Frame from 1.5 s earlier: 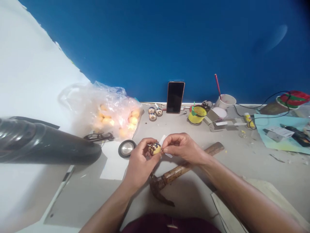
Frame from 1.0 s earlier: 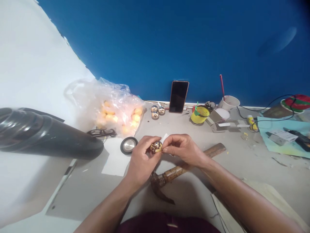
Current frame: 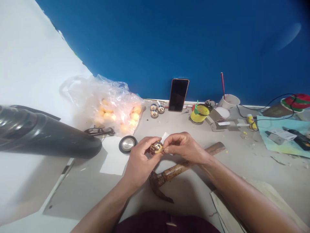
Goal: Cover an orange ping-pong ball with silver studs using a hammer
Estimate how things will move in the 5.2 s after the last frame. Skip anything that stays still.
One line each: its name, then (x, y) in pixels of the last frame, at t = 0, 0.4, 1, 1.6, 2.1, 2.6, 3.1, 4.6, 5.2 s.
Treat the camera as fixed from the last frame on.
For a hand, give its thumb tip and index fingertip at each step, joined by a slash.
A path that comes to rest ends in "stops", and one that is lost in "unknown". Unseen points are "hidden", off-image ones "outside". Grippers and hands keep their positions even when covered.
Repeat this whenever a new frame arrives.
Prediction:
orange ping-pong ball with silver studs: (156, 148) (156, 149) (157, 150) (161, 150) (152, 147) (144, 138) (152, 144) (163, 149) (164, 151)
claw hammer with wooden handle: (178, 170) (178, 170) (178, 170) (178, 170) (178, 167) (183, 156) (190, 137) (179, 173) (179, 173)
left hand: (158, 152)/(162, 142) (159, 152)/(162, 143) (161, 153)/(164, 143) (166, 154)/(165, 140) (154, 148)/(158, 139) (152, 143)/(148, 131) (159, 148)/(158, 138) (171, 154)/(168, 145) (173, 156)/(170, 146)
right hand: (163, 152)/(164, 149) (162, 150)/(164, 150) (161, 151)/(166, 148) (163, 143)/(169, 148) (171, 182)/(165, 173) unknown

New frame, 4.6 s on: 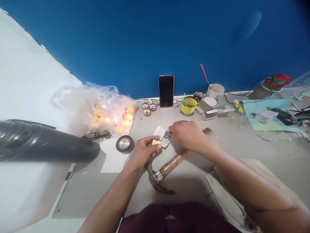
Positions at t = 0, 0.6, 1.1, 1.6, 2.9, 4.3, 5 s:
orange ping-pong ball with silver studs: (156, 143) (157, 145) (153, 141) (153, 140) (153, 143) (150, 142) (149, 143)
left hand: (164, 146)/(162, 139) (165, 148)/(163, 140) (160, 144)/(157, 135) (157, 143)/(154, 133) (157, 147)/(157, 138) (154, 146)/(155, 136) (151, 145)/(152, 137)
right hand: (173, 135)/(174, 137) (169, 135)/(170, 136) (169, 136)/(166, 136) (164, 138)/(163, 139) (157, 146)/(157, 144) (155, 145)/(156, 143) (154, 143)/(155, 146)

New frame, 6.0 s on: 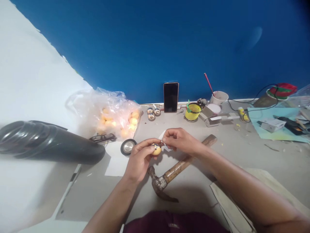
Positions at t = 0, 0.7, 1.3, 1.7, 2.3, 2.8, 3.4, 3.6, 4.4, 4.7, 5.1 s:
orange ping-pong ball with silver studs: (156, 150) (158, 148) (154, 145) (157, 147) (156, 145) (152, 144) (151, 141) (149, 141) (148, 140) (144, 145) (141, 151)
left hand: (157, 147)/(160, 142) (158, 144)/(160, 138) (159, 149)/(155, 138) (160, 149)/(161, 139) (160, 150)/(160, 139) (158, 147)/(153, 139) (150, 144)/(152, 132) (151, 145)/(151, 133) (143, 140)/(148, 133) (140, 144)/(146, 138) (137, 147)/(144, 143)
right hand: (160, 140)/(165, 144) (157, 148)/(166, 147) (158, 143)/(162, 143) (158, 144)/(160, 144) (160, 143)/(158, 142) (160, 140)/(162, 144) (174, 178)/(172, 172) (176, 180)/(180, 176) (165, 188)/(167, 175) (168, 185)/(167, 174) (169, 175)/(169, 169)

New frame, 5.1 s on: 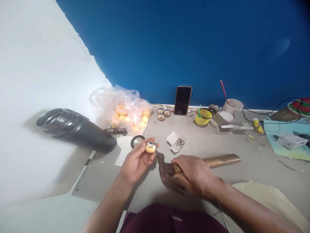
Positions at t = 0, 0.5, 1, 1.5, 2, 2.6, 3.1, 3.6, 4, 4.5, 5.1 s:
orange ping-pong ball with silver studs: (151, 148) (161, 152) (162, 152) (154, 146) (169, 153) (167, 150) (167, 150) (166, 148) stops
claw hammer with wooden handle: (186, 168) (196, 171) (196, 168) (191, 167) (192, 168) (188, 169) stops
left hand: (148, 143)/(154, 141) (162, 148)/(164, 144) (164, 148)/(165, 145) (155, 143)/(158, 141) (169, 148)/(174, 147) (168, 146)/(172, 145) (166, 146)/(171, 145) (165, 146)/(170, 142) (166, 148)/(169, 142) (169, 152)/(166, 141) (169, 151)/(164, 141)
right hand: (174, 174)/(174, 168) (187, 173)/(179, 163) (192, 172)/(180, 160) (176, 175)/(176, 168) (171, 172)/(174, 171) (183, 145)/(185, 147) (180, 141)/(180, 144) (182, 143)/(181, 145) (181, 144)/(180, 146) (179, 145)/(180, 146) (173, 148)/(177, 147)

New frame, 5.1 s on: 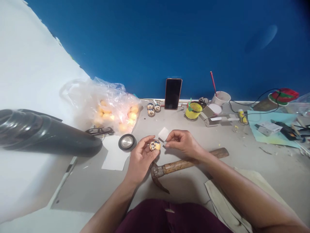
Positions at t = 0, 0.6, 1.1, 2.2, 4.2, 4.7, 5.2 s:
orange ping-pong ball with silver studs: (155, 146) (157, 149) (157, 150) (160, 153) (144, 143) (150, 147) (142, 140)
claw hammer with wooden handle: (180, 165) (180, 165) (180, 165) (180, 165) hidden hidden (184, 158)
left hand: (159, 149)/(155, 139) (162, 154)/(158, 142) (163, 155)/(161, 143) (163, 157)/(165, 147) (150, 147)/(145, 136) (156, 152)/(153, 141) (147, 143)/(141, 134)
right hand: (164, 145)/(168, 144) (163, 150)/(164, 150) (163, 152)/(165, 149) (170, 150)/(167, 154) unknown

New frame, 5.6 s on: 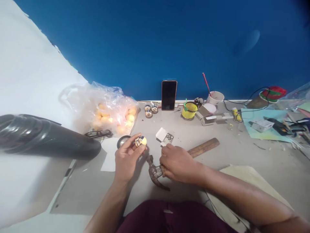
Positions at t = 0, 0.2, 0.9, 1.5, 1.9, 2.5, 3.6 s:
orange ping-pong ball with silver studs: (140, 141) (145, 143) (150, 146) (150, 147) (151, 146) (152, 148) (155, 151)
left hand: (146, 144)/(141, 135) (150, 146)/(145, 137) (153, 149)/(150, 141) (154, 149)/(150, 141) (154, 150)/(151, 140) (157, 153)/(153, 142) (158, 156)/(157, 145)
right hand: (164, 167)/(166, 163) (173, 140)/(174, 143) (170, 137)/(170, 138) (168, 138)/(169, 140) (173, 143)/(171, 144) (160, 155)/(164, 152) (159, 154)/(161, 153)

